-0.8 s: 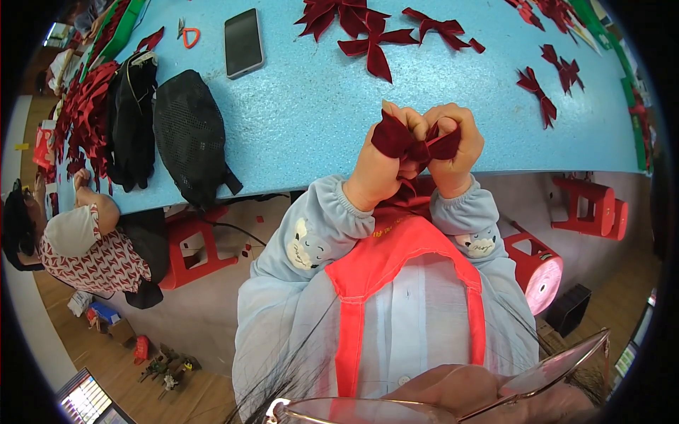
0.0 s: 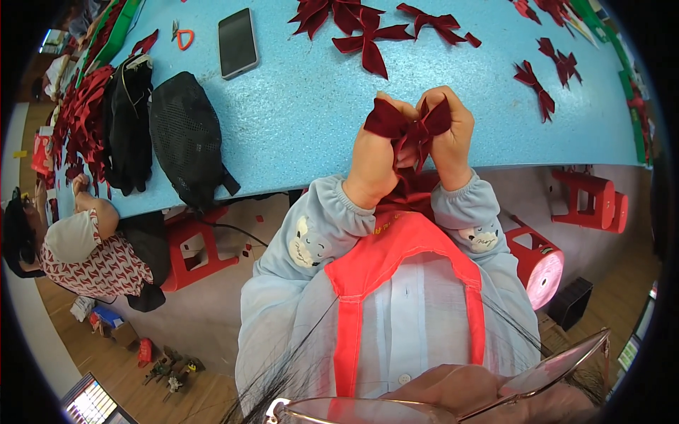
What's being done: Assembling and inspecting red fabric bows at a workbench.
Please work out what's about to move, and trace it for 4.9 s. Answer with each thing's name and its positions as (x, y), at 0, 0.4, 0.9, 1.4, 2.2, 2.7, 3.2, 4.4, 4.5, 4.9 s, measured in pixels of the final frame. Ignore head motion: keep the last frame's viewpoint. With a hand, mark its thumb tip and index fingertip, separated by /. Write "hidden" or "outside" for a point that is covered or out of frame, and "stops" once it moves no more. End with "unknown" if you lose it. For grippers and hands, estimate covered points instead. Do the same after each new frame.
dark red velvet bow: (414, 129) (426, 120) (421, 119) (386, 97) (414, 108) (414, 108) (411, 120) (416, 113) stops
left hand: (382, 96)/(413, 119) (401, 120)/(415, 123) (404, 113)/(412, 122) (370, 99)/(385, 102) (408, 122)/(402, 119) (401, 109)/(407, 115) (371, 136)/(370, 125) (406, 120)/(413, 113) (403, 117)/(412, 110) (397, 118)/(409, 111)
right hand: (433, 98)/(429, 104) (444, 97)/(443, 98) (432, 111)/(429, 92) (433, 111)/(443, 83) (432, 100)/(419, 95) (431, 101)/(419, 92) (437, 135)/(442, 102) (437, 105)/(425, 86) (434, 104)/(420, 87) (436, 108)/(430, 85)

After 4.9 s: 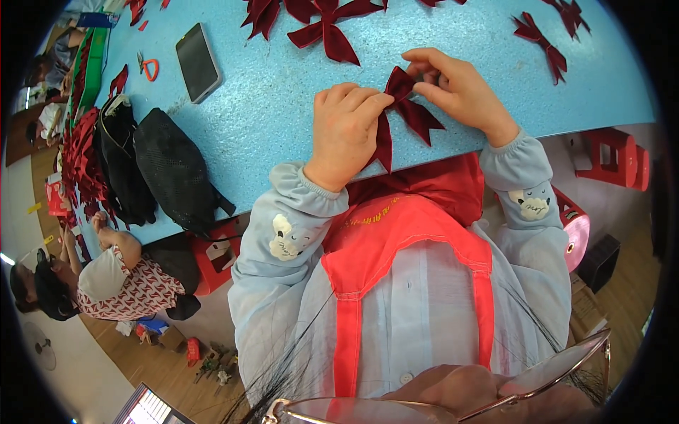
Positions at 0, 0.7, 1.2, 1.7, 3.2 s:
dark red velvet bow: (396, 101) (397, 97) (403, 97) (405, 92) (416, 87)
left hand: (379, 108)/(390, 99) (393, 97)/(391, 98) (395, 89)/(394, 96) (399, 82)/(396, 90) (419, 91)/(412, 88)
right hand: (424, 87)/(412, 62) (419, 80)/(409, 71) (419, 88)/(409, 72) (419, 87)/(408, 71) (430, 71)/(420, 62)

